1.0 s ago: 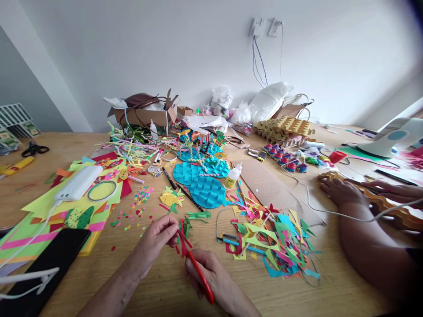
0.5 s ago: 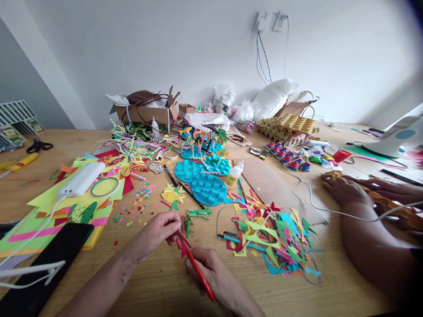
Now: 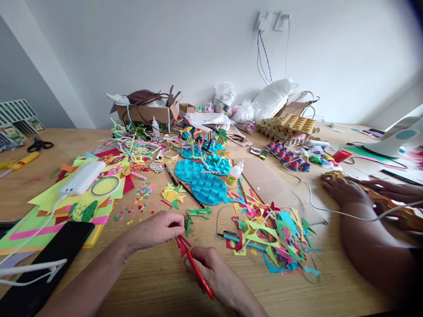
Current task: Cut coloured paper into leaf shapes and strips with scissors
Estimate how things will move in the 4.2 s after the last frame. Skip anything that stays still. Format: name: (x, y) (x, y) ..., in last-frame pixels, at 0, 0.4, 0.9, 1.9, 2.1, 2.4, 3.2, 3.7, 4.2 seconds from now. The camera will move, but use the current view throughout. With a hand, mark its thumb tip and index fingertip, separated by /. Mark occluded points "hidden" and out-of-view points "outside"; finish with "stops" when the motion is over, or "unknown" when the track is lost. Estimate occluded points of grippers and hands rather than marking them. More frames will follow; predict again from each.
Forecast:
red-handled scissors: (194, 265) (192, 265) (191, 261) (193, 279) (197, 278) stops
small red paper piece: (182, 246) (179, 248) (172, 240) (182, 226) (190, 236) (194, 240) (190, 228) (178, 242) (207, 226)
left hand: (184, 231)/(177, 238) (183, 234)/(177, 241) (185, 227)/(178, 234) (183, 219)/(178, 226) (191, 228)/(186, 235) (196, 232)/(190, 233) (178, 221)/(176, 221) (179, 231)/(184, 227) (199, 228)/(207, 226)
right hand: (186, 257)/(198, 275) (187, 259)/(195, 277) (188, 257)/(194, 274) (196, 268)/(199, 272) (198, 239)/(198, 231) (196, 234)/(199, 245) (195, 231)/(195, 239) (184, 245)/(177, 241) (214, 227)/(210, 230)

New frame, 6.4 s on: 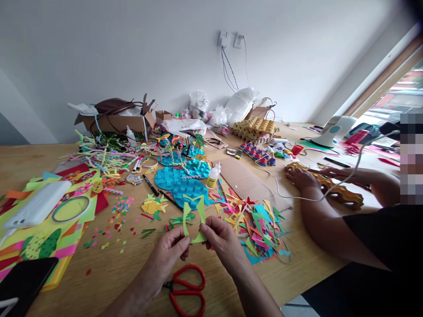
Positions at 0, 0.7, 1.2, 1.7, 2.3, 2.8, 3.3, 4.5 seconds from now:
red-handled scissors: (182, 290) (182, 290) (182, 290) (182, 290) (182, 290) (182, 290) (182, 290) (175, 286)
light green paper piece: (192, 220) (187, 224) (184, 228) (169, 218) (182, 239) (174, 235) (168, 232) (155, 224)
light green paper offcut: hidden hidden (203, 224) (230, 234) (227, 233) (223, 231) stops
left hand: (194, 237)/(192, 248) (188, 239)/(185, 248) (189, 237)/(185, 251) (177, 236)/(171, 247) (177, 258)/(172, 272) (163, 239)/(162, 250) (155, 232)/(157, 236) (159, 236)/(156, 243)
right hand: (200, 222)/(205, 236) (194, 228)/(200, 241) (203, 224)/(204, 235) (238, 227)/(238, 232) (186, 219)/(185, 211) (184, 231)/(187, 227) (177, 233)/(181, 231) (190, 281)/(184, 278)

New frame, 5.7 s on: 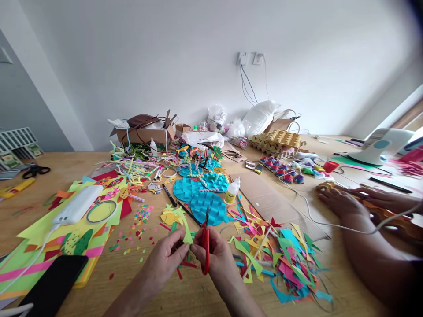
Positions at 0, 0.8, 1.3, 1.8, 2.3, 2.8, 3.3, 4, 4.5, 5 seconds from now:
red-handled scissors: (206, 243) (201, 289) (199, 288) (199, 287) (198, 284) (198, 284) (198, 283) (200, 287) (202, 289) (203, 295)
light green paper piece: (186, 231) (177, 229) (179, 233) (179, 233) (179, 232) (182, 236) (183, 238) (185, 244) (186, 250) (187, 259)
left hand: (191, 244)/(184, 252) (185, 238)/(184, 245) (186, 242)/(186, 248) (186, 243)/(188, 248) (185, 242)/(186, 249) (187, 244)/(186, 253) (185, 244)/(186, 254) (189, 247)/(186, 260) (191, 254)/(192, 267) (190, 256)/(190, 268)
right hand: (189, 247)/(198, 242) (190, 273)/(198, 292) (190, 270)/(196, 291) (189, 269)/(196, 292) (190, 269)/(197, 291) (189, 270)/(196, 290) (189, 269)/(195, 290) (189, 271)/(190, 293) (191, 274)/(194, 297) (193, 280)/(199, 305)

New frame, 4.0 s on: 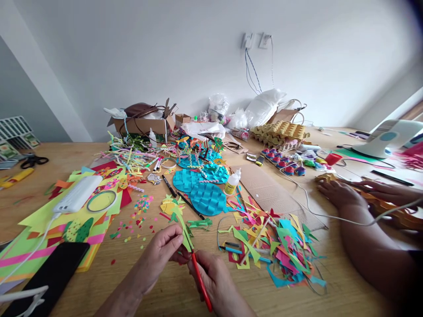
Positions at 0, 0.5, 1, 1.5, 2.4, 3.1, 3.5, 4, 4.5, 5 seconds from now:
red-handled scissors: (198, 273) (200, 275) (201, 280) (218, 249) (201, 219) (206, 229) (206, 238) (199, 242) (195, 249) (198, 245)
light green paper piece: (184, 232) (186, 238) (186, 247) (186, 250) (190, 256) (182, 241) (185, 236) (176, 231) (171, 227) (175, 229)
left hand: (188, 236)/(185, 248) (191, 242)/(191, 254) (189, 244)/(189, 256) (190, 252)/(189, 266) (187, 263)/(184, 274) (174, 236)/(172, 242) (175, 235)/(177, 228) (181, 240)/(180, 247) (179, 237)/(174, 249) (186, 244)/(185, 251)
right hand: (188, 258)/(189, 278) (190, 261)/(193, 282) (192, 266)/(198, 288) (202, 253)/(205, 245) (189, 227)/(193, 223) (193, 235)/(199, 231) (192, 236)/(198, 235) (186, 239)/(193, 239) (180, 245)/(188, 244) (183, 241)/(191, 241)

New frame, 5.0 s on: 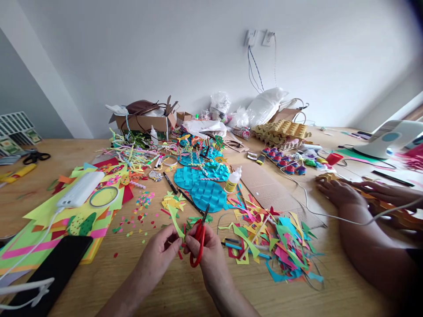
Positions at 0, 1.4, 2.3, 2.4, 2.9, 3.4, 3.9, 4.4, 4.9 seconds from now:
red-handled scissors: (199, 240) (191, 267) (192, 268) (193, 271) (192, 269) (191, 266) (190, 268) (190, 265) (191, 269)
left hand: (187, 239)/(186, 246) (183, 232)/(182, 236) (179, 230)/(179, 236) (179, 230)/(178, 237) (181, 233)/(180, 240) stops
right hand: (184, 236)/(192, 235) (181, 255)/(189, 270) (181, 258)/(191, 271) (181, 258)/(189, 272) (181, 256)/(183, 270) (181, 255)/(187, 269) (181, 255)/(185, 268) (182, 255)/(188, 269) (182, 259)/(185, 269)

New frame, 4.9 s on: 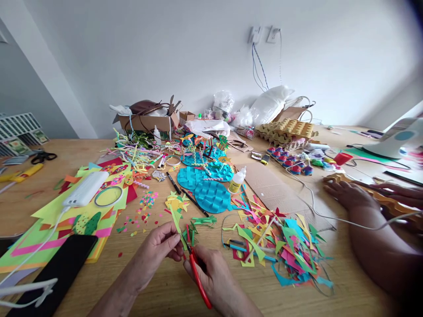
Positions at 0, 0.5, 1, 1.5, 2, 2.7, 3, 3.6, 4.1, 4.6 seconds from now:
red-handled scissors: (196, 271) (195, 268) (195, 267) (207, 232) (197, 233) (226, 246) (229, 253) (232, 250) (230, 252) (233, 246)
light green paper piece: (178, 226) (180, 229) (179, 228) (184, 237) (184, 247) (187, 228) (190, 224) stops
left hand: (184, 236)/(185, 244) (186, 240)/(187, 247) (185, 239)/(188, 247) (190, 245)/(189, 253) (187, 249)/(182, 255) (185, 236)/(185, 240) (182, 240)/(188, 243) (181, 238)/(186, 242) (180, 239)/(184, 243) (184, 232)/(184, 239)
right hand: (186, 261)/(189, 271) (188, 258)/(190, 270) (188, 257)/(191, 269) (194, 240)/(197, 231) (200, 236)/(197, 235) (226, 251)/(223, 251) (231, 260)/(227, 258) (225, 258)/(223, 248) (222, 258)/(219, 247) (220, 252)/(221, 240)

